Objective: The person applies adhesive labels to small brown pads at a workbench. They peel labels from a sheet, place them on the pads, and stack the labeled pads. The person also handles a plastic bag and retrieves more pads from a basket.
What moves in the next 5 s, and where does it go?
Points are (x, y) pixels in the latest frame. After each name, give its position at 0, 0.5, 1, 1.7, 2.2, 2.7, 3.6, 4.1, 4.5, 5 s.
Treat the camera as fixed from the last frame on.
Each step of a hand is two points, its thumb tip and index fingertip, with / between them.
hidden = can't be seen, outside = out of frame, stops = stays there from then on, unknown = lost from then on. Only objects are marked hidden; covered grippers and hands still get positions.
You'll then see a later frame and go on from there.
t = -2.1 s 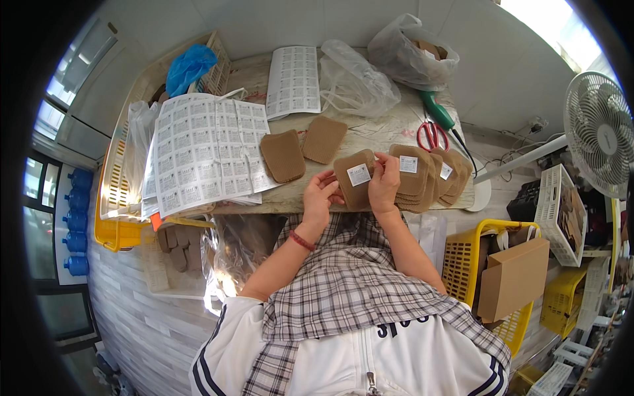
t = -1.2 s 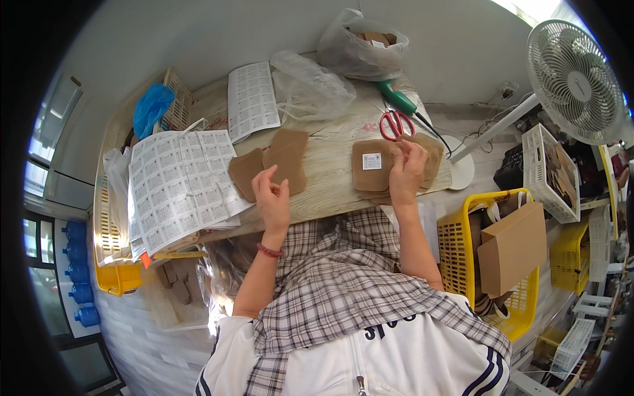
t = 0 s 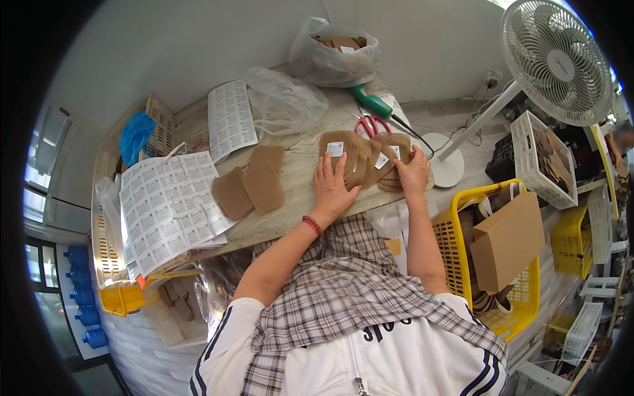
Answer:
brown pad with white label: (336, 152) (345, 142) (350, 145) hidden hidden hidden hidden hidden hidden hidden
stack of labeled brown pads: (371, 160) (372, 154) (369, 157) (328, 149) (335, 148) (340, 145) (350, 146) stops
left hand: (357, 187)/(344, 153) (362, 175)/(347, 143) (369, 184)/(353, 148) (332, 149)/(327, 136) (345, 150)/(331, 132) (349, 155)/(335, 132) (349, 149)/(339, 133) (348, 153)/(338, 134) (351, 156)/(338, 134) (353, 158)/(339, 134)
right hand: (395, 161)/(414, 146) (400, 145)/(414, 139) (387, 150)/(405, 141) (339, 151)/(346, 136) (345, 158)/(356, 135) (354, 152)/(359, 138) (368, 146)/(365, 143) (364, 148)/(374, 132) (360, 146)/(365, 129) (359, 145)/(364, 132)

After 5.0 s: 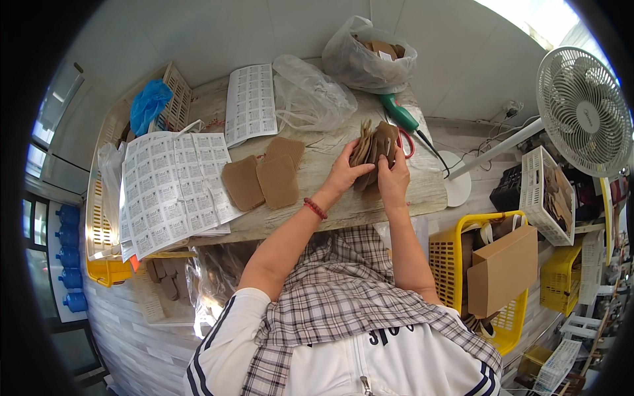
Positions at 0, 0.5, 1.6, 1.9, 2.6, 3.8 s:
left hand: (374, 167)/(362, 140) (372, 164)/(364, 142) (362, 154)/(365, 142) (366, 154)/(366, 142) (366, 160)/(364, 143) (377, 179)/(372, 154)
right hand: (381, 155)/(389, 143) (381, 157)/(391, 144) (374, 156)/(391, 143) (380, 158)/(392, 144) (368, 154)/(390, 142) (381, 155)/(393, 145)

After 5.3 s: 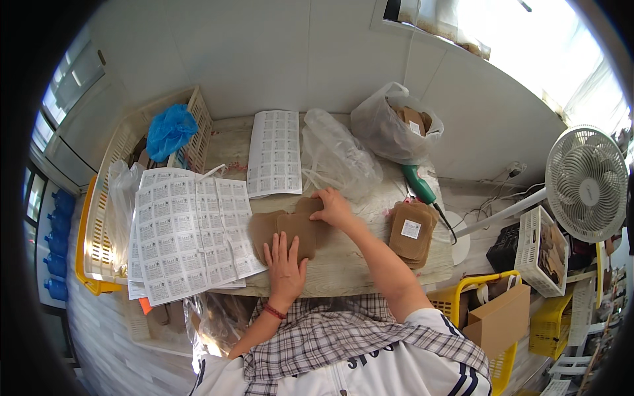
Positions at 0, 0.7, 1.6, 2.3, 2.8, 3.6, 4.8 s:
plain brown pad: (296, 235) (304, 234) (310, 240) stops
small pile of plain brown pads: (313, 215) (335, 239) (340, 258) stops
narrow white label sheet: (274, 152) (274, 152) (273, 153) (278, 179) (313, 311) (332, 319) (337, 318)
left hand: (305, 261)/(295, 239) (307, 256)/(290, 234) (315, 264)/(304, 249) (257, 205)/(262, 194) (254, 298)/(261, 287) (302, 293)/(303, 289) (308, 294)/(307, 293)
right hand: (312, 219)/(315, 197) (332, 230)/(326, 209) (297, 188)/(290, 176) (308, 245)/(302, 233) (317, 316)/(322, 299) (316, 295)/(313, 292) (319, 296)/(320, 292)

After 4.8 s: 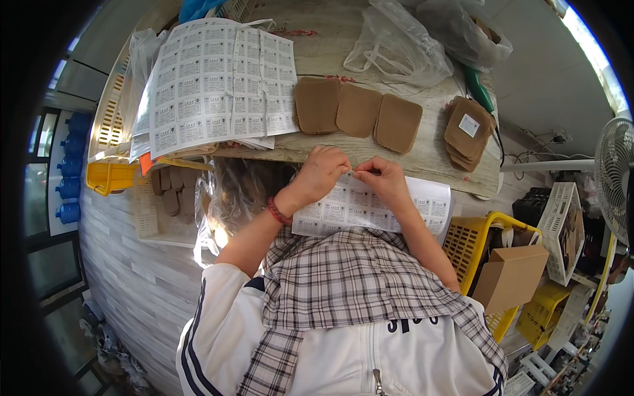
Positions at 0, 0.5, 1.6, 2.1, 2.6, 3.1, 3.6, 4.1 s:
small white label: hidden hidden (383, 145) (403, 120) stops
left hand: (345, 168)/(344, 168) (342, 162)/(342, 163) (319, 153)/(319, 149) (381, 152)/(388, 136) (383, 151)/(388, 137) stops
right hand: (357, 175)/(357, 171) (354, 169)/(355, 168) (398, 147)/(398, 149) (415, 120)/(417, 120) (414, 121)/(416, 120) stops

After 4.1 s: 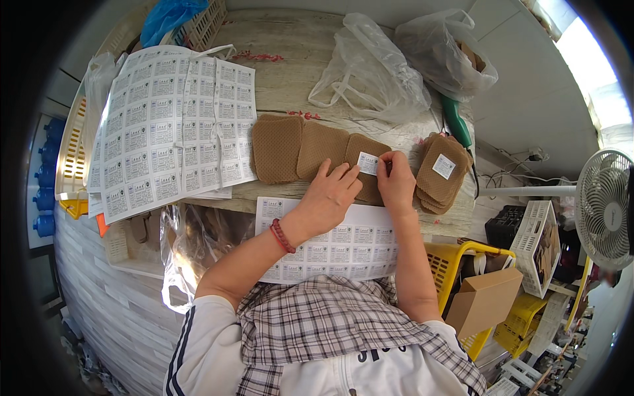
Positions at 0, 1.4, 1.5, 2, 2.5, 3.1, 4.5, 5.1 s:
small white label: (368, 163) (444, 158) (440, 161) stops
rounded brown pad: (368, 167) (440, 159) (436, 163) stops
left hand: (349, 200)/(354, 185) (322, 189)/(327, 177) (290, 196)/(292, 189) (265, 217)/(265, 202) (270, 220)/(272, 208) (271, 218)/(271, 216) (269, 211)/(272, 212) (279, 207)/(278, 207)
right hand: (380, 162)/(385, 156) (466, 153)/(469, 149) (455, 160)/(461, 151) (287, 217)/(286, 206) (289, 222)/(286, 213) (293, 221)/(292, 217) (284, 221)/(283, 220) (287, 233)/(283, 234)

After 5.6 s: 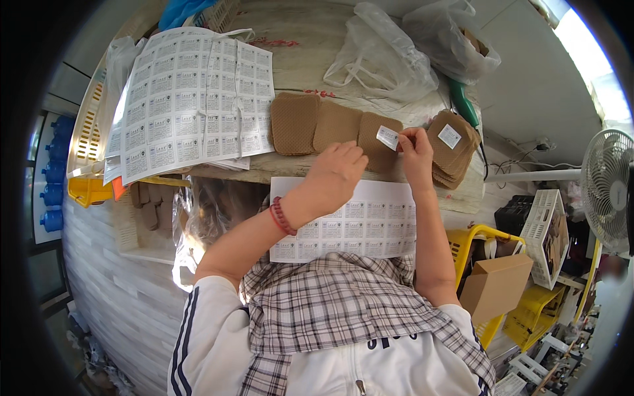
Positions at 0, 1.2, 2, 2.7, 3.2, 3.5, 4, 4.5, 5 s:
left hand: (353, 173)/(362, 160) (367, 169)/(369, 161) (365, 171)/(371, 149) (366, 151)/(376, 130) (365, 165)/(373, 156) (367, 165)/(375, 155) (369, 167)/(376, 145) (371, 168)/(377, 146) (363, 167)/(370, 135)

